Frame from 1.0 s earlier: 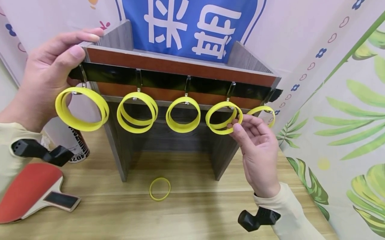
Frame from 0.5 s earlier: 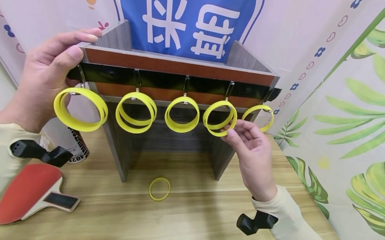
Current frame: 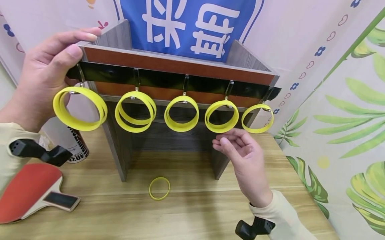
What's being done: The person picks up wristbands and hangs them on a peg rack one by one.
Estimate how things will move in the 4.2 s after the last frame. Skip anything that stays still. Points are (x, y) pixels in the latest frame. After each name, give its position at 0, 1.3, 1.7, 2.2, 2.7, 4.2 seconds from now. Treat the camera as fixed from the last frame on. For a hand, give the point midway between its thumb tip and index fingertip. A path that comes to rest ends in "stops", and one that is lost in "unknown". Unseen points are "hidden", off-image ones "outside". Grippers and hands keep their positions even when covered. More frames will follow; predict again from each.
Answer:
yellow wristband: (159, 188) (159, 188) (159, 188) (159, 188) (159, 189) (176, 183)
right hand: (216, 137) (164, 178) (160, 181) (162, 181) (159, 181) (180, 173)

